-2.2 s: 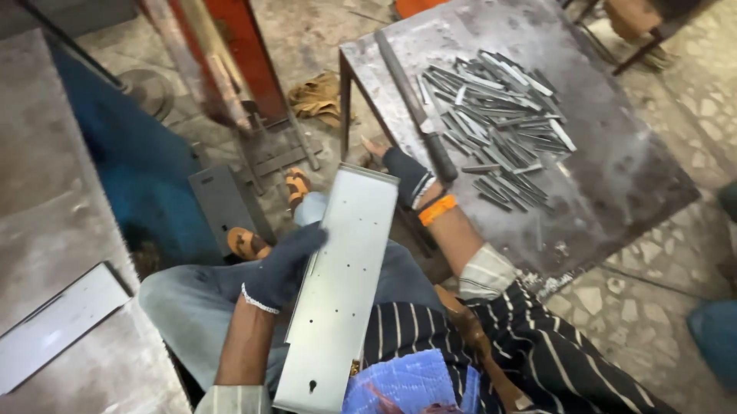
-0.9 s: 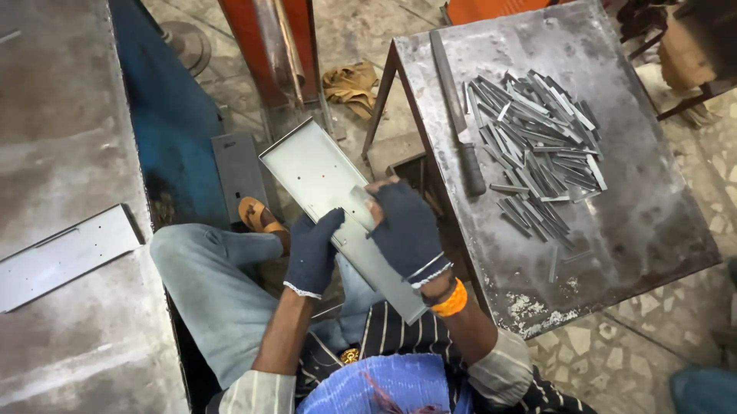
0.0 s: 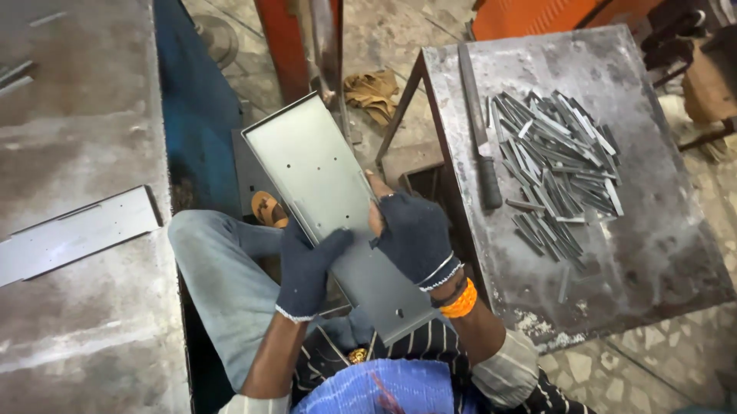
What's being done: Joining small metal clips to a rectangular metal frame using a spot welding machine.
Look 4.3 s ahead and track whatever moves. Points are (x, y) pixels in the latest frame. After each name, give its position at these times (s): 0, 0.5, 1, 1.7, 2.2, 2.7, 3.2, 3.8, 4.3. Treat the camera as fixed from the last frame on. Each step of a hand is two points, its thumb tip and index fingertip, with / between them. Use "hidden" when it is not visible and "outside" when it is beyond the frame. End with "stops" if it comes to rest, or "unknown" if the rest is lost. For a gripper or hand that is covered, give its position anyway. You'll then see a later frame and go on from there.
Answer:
rectangular metal frame: (340, 219) (316, 189) (317, 182) (311, 154) (300, 130) (306, 133) (224, 220) outside outside
small flat metal spacer: hidden hidden hidden hidden hidden hidden hidden (129, 370) (173, 333)
small metal clip: (368, 184) (345, 131) (349, 132) (347, 124) (340, 123) hidden hidden hidden hidden
left hand: (341, 230)/(335, 212) (313, 186)/(297, 159) (307, 163)/(298, 135) (298, 131)/(294, 104) (287, 102)/(286, 78) (295, 121)/(291, 98) (201, 208)/(175, 188) outside (107, 302)/(71, 281)
right hand: (373, 209)/(368, 173) (350, 174)/(361, 171) (340, 151)/(356, 150) (345, 149)/(361, 148) (344, 145)/(353, 140) (347, 174)/(355, 165) (247, 205)/(269, 203) (134, 391)/(149, 376) (180, 333)/(191, 326)

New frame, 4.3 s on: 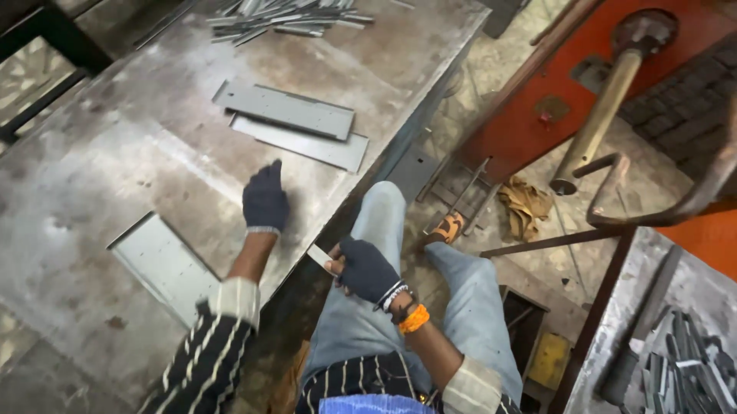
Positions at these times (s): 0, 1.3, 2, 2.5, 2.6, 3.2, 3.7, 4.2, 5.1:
rectangular metal frame: (302, 145) (328, 188) (443, 241) (558, 332) (561, 334) (555, 317) (570, 318) (579, 313) (598, 288)
small flat metal spacer: (321, 258) (349, 249) (507, 276) hidden hidden hidden hidden hidden hidden
small metal clip: hidden hidden hidden hidden hidden hidden hidden (558, 300) (619, 260)
left hand: (279, 193)/(278, 162) (337, 209)/(317, 174) (418, 203)/(424, 201) (531, 277)/(527, 278) (532, 278)/(528, 281) (523, 276)/(518, 281) (541, 293)/(539, 294) (528, 297)/(526, 298) (570, 274)/(566, 252)
right hand: (327, 263)/(333, 264) (354, 255)/(358, 256) (511, 286)/(505, 280) (649, 382)/(666, 397) (656, 378)/(672, 387) (649, 384)/(656, 396) (570, 338)/(581, 335) (560, 310)/(565, 310) (593, 289)/(603, 299)

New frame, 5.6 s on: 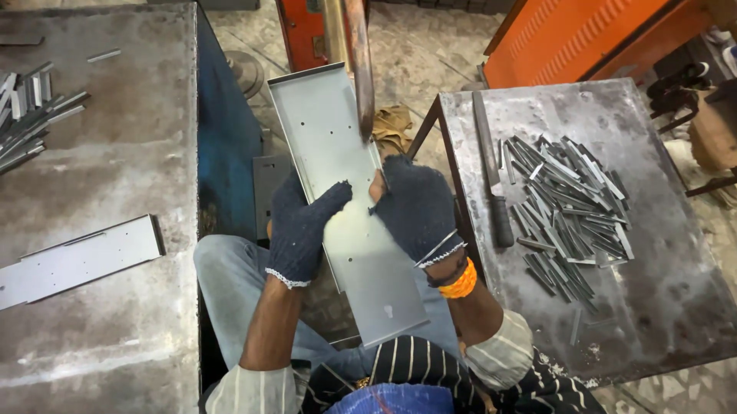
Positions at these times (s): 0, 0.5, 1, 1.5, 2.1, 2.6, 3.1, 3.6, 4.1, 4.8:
rectangular metal frame: (348, 205) (345, 213) (322, 167) (334, 157) (333, 176) (158, 330) outside outside stops
rectangular metal frame: (76, 261) (76, 261) (76, 261) (76, 261) (76, 261) (76, 261) (76, 261) (76, 261) (196, 235) (219, 224)
small flat metal spacer: hidden hidden hidden hidden hidden hidden outside (207, 319) (251, 282) (291, 229)
left hand: (345, 190)/(337, 170) (343, 196)/(341, 179) (319, 138)/(318, 124) (329, 134)/(328, 123) (332, 156)/(332, 151) (165, 305)/(151, 299) outside (181, 252)/(138, 245) (212, 229)/(172, 210) (203, 225)/(199, 216)
right hand: (373, 182)/(386, 186) (374, 184)/(388, 189) (370, 183)/(379, 178) (374, 181)/(384, 177) (378, 200)/(381, 188) (220, 303)/(224, 289) outside/(166, 408) (216, 322)/(236, 318) (257, 287)/(274, 290) (296, 236)/(302, 243)

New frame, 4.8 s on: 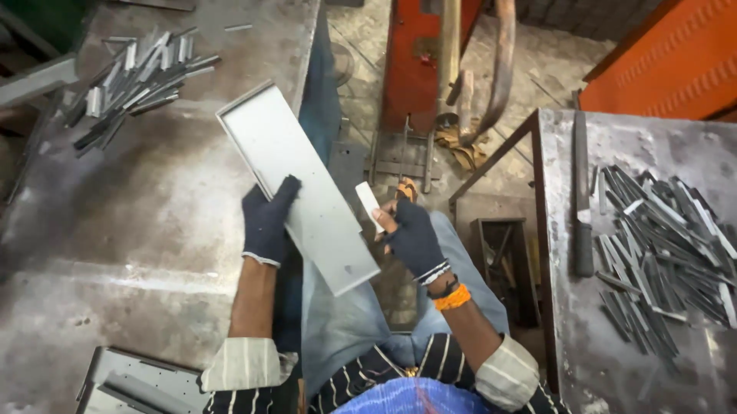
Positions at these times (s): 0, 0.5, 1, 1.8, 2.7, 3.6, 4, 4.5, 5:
rectangular metal frame: (299, 187) (409, 225) (476, 233) (483, 225) (446, 225) (451, 199) (453, 180) (457, 187) (456, 179)
small flat metal spacer: (370, 204) (480, 211) hidden hidden hidden hidden hidden hidden hidden
small metal clip: hidden hidden hidden hidden (450, 222) (479, 162) (485, 148) (489, 150) (490, 143)
left hand: (294, 183)/(289, 175) (390, 202)/(395, 198) (453, 209)/(452, 203) (460, 222)/(461, 218) (434, 223)/(432, 218) (439, 188)/(434, 173) (441, 163)/(438, 152) (445, 167)/(443, 153) (447, 153)/(444, 141)
right hand: (374, 211)/(376, 220) (481, 222)/(478, 221) (615, 257)/(626, 253) (495, 232)/(509, 230) (453, 231)/(458, 226) (475, 187)/(487, 195) (477, 161)/(491, 169) (475, 166)/(489, 171) (486, 158)/(500, 164)

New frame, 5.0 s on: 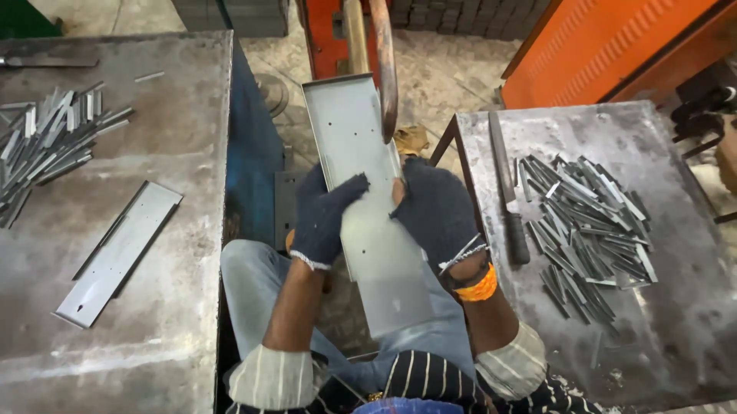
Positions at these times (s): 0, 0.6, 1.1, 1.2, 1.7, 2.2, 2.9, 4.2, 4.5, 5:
rectangular metal frame: (366, 205) (359, 175) (363, 181) (363, 186) (336, 206) (170, 359) outside outside outside hidden
rectangular metal frame: (120, 254) (120, 254) (120, 254) (120, 254) (120, 254) (120, 254) (120, 254) (201, 270) (261, 275) (344, 265)
small flat metal spacer: hidden hidden hidden hidden hidden (205, 312) hidden (243, 234) (287, 221) (371, 224)
small metal clip: (397, 163) (399, 167) (401, 168) (401, 170) (378, 184) hidden hidden hidden hidden hidden
left hand: (361, 178)/(358, 166) (352, 147)/(355, 137) (358, 153)/(360, 146) (357, 159)/(359, 150) (330, 180)/(330, 164) (180, 340)/(169, 336) (136, 376)/(97, 382) (222, 262)/(151, 262) (247, 253)/(243, 239) (337, 244)/(327, 229)
right hand: (396, 177)/(411, 181) (395, 193)/(406, 186) (400, 200)/(412, 199) (400, 205)/(411, 202) (379, 213)/(390, 205) (218, 321)/(220, 308) (185, 336)/(191, 329) (243, 240)/(247, 238) (286, 223)/(291, 227) (373, 230)/(379, 233)

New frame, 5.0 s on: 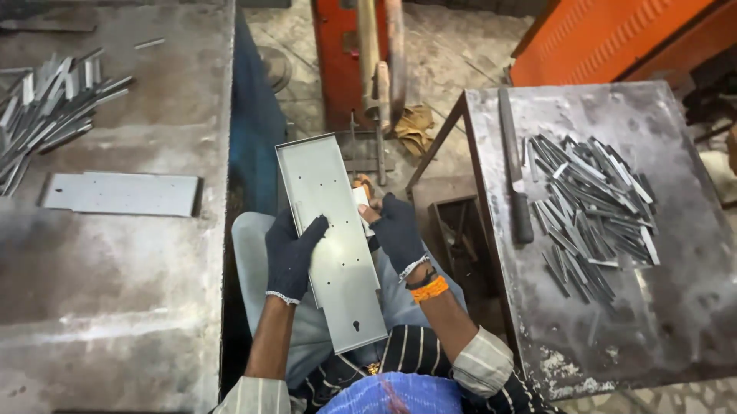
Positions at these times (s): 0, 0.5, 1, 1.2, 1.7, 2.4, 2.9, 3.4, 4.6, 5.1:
rectangular metal frame: (330, 243) (361, 234) (362, 221) (361, 212) (393, 225) (389, 200) (347, 201) (352, 211) (368, 193) (363, 197)
small flat metal spacer: (360, 204) (381, 200) (390, 193) (390, 190) (390, 195) (392, 204) (355, 201) hidden hidden hidden
small metal clip: hidden hidden hidden hidden hidden hidden hidden (355, 195) (399, 155) (395, 161)
left hand: (324, 221)/(315, 206) (346, 213)/(339, 202) (350, 196)/(344, 188) (348, 194)/(342, 183) (375, 200)/(375, 196) (378, 201)/(374, 189) (338, 206)/(339, 197) (347, 211)/(343, 198) (362, 180)/(354, 156) (359, 181)/(351, 156)
right hand: (362, 209)/(369, 213) (384, 205)/(387, 209) (392, 197)/(395, 200) (392, 196)/(395, 202) (534, 211)/(554, 219) (389, 215)/(399, 200) (358, 210)/(361, 200) (361, 200)/(366, 197) (397, 175)/(406, 169) (388, 181)/(400, 181)

